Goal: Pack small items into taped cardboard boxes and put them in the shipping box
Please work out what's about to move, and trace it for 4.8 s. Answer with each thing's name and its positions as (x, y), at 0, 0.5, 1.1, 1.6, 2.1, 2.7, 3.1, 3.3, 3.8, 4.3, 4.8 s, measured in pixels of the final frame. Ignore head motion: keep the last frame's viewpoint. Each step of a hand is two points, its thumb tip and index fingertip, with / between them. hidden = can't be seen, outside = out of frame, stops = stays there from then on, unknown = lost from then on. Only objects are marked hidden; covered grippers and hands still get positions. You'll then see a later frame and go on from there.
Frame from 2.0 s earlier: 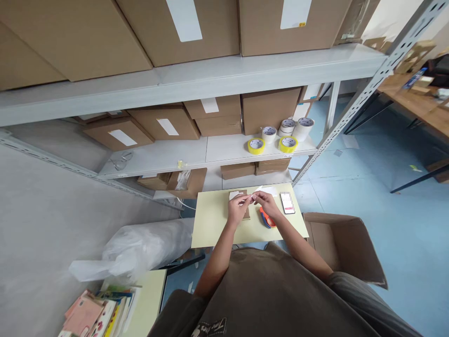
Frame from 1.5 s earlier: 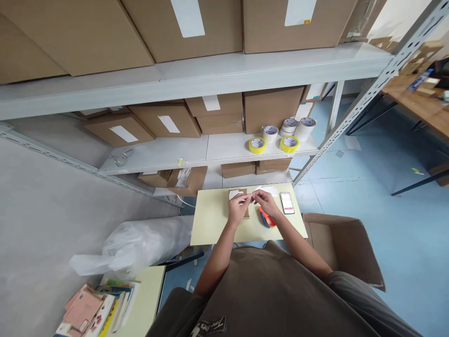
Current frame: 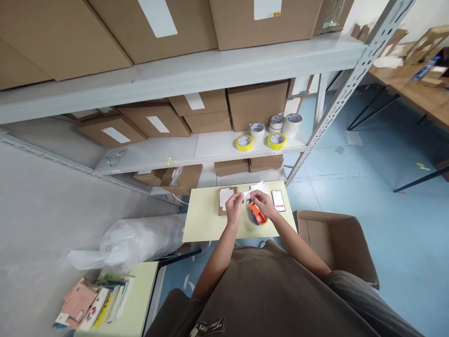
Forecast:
white adhesive label: (246, 197) (251, 197) (206, 179) (173, 197) (151, 203) (211, 191) (227, 200) (229, 200) (230, 201) (229, 200) hidden
label backing paper: hidden hidden (243, 185) (177, 182) hidden hidden hidden hidden hidden hidden hidden
small taped cardboard box: (227, 201) (227, 201) (227, 201) (227, 201) (227, 201) (227, 201) (227, 201) (227, 201) (227, 201) (228, 201) (208, 200)
left hand: (244, 194)/(246, 195) (250, 194)/(251, 195) (196, 180)/(200, 183) (161, 202)/(167, 202) (153, 209)/(158, 209) (209, 202)/(209, 198) (224, 206)/(225, 209) (225, 207)/(227, 210) (227, 205)/(228, 201) (229, 204)/(228, 196) (208, 207)/(201, 198)
right hand: (250, 196)/(251, 200) (253, 196)/(253, 198) (245, 186)/(250, 190) (178, 185)/(186, 185) (169, 183)/(176, 185) (214, 196)/(217, 198) (231, 204)/(233, 206) (235, 206)/(236, 206) (236, 207)/(236, 203) (233, 211)/(237, 206) (210, 206)/(213, 206)

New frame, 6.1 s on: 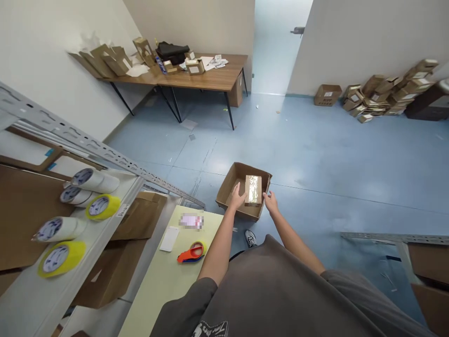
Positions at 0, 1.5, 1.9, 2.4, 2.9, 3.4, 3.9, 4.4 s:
small taped cardboard box: (253, 190) (239, 227) (239, 227) (239, 227) hidden hidden hidden hidden
orange and blue tape dispenser: (192, 253) (192, 253) (193, 256) (191, 251) (127, 301) outside outside (31, 329)
left hand: (247, 193)/(240, 183) (141, 300)/(129, 296) (176, 282)/(167, 283) (171, 293)/(164, 293) outside/(86, 334) outside outside outside

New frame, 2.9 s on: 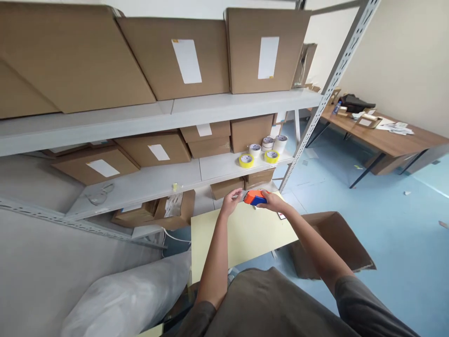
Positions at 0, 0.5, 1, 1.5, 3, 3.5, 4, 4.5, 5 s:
orange and blue tape dispenser: (255, 198) (239, 196) (229, 185) (224, 168) hidden hidden hidden (226, 167) (226, 167)
small pink booklet: hidden hidden hidden hidden outside outside outside (131, 293) (222, 201)
left hand: (242, 194)/(242, 190) (222, 191)/(226, 192) (212, 183)/(211, 181) (208, 194)/(197, 187) outside outside outside (132, 307)/(129, 294) (218, 212)/(212, 204)
right hand: (257, 206)/(258, 195) (240, 204)/(243, 198) (232, 189)/(231, 181) (226, 171)/(226, 168) outside outside outside (151, 281)/(149, 271) (232, 205)/(229, 197)

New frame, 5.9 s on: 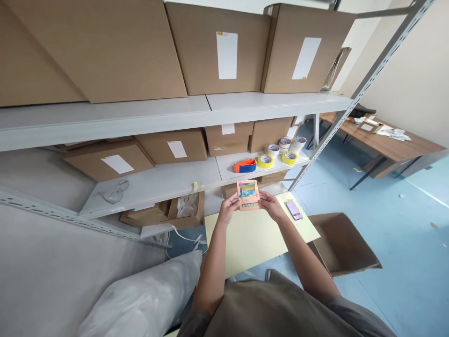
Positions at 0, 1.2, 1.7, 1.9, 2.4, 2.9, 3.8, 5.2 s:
orange and blue tape dispenser: (245, 167) (245, 167) (245, 167) (245, 167) (245, 167) (245, 167) (243, 167) (292, 222)
small pink booklet: (248, 195) (240, 210) (236, 226) (232, 226) (215, 227) stops
left hand: (243, 202)/(241, 191) (237, 216)/(234, 208) unknown
right hand: (258, 201)/(256, 191) (247, 210)/(244, 207) (243, 228)/(243, 226) (236, 229)/(236, 229) (221, 231)/(221, 227) (245, 207)/(244, 199) (247, 171)/(244, 166) (292, 224)/(292, 223)

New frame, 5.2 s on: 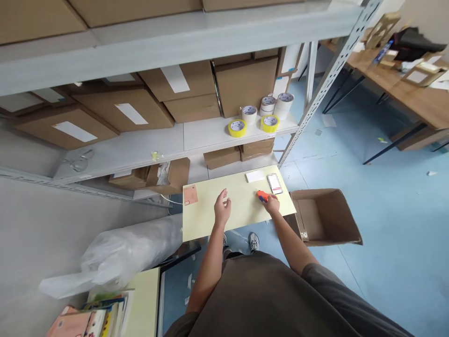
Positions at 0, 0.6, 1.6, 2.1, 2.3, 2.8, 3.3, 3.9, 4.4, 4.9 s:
white foam wrapping sheet: (73, 288) (73, 288) (70, 295) (68, 299) (59, 296) (9, 291) (36, 244) (191, 193) (213, 207) (221, 214)
left hand: (228, 198)/(226, 189) (160, 237)/(154, 229) unknown
right hand: (263, 200)/(265, 198) (193, 197)/(190, 190) (99, 280)/(99, 271) (62, 305)/(71, 302) (50, 307)/(59, 300) (13, 313)/(23, 293) (103, 233)/(98, 229) (229, 184)/(231, 184) (241, 190)/(243, 191) (246, 191)/(248, 189)

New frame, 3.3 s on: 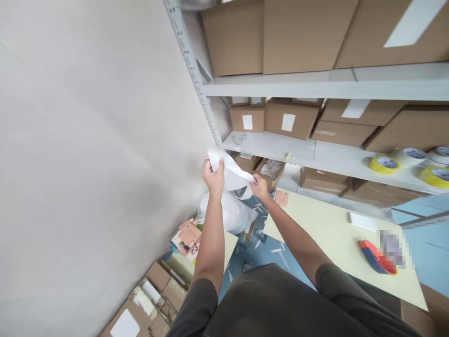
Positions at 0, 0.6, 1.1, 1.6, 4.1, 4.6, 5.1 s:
small pink booklet: (281, 198) (281, 198) (281, 198) (281, 198) (281, 220) stops
white foam wrapping sheet: (232, 169) (323, 193) (315, 215) (305, 227) (313, 232) stops
left hand: (222, 160)/(217, 163) (286, 168)/(281, 168) (277, 197)/(272, 199) unknown
right hand: (252, 184)/(249, 180) (363, 207)/(361, 208) (353, 221)/(355, 223) (349, 226)/(350, 225) (287, 224)/(288, 225) (283, 236)/(281, 224) (281, 234)/(279, 223)

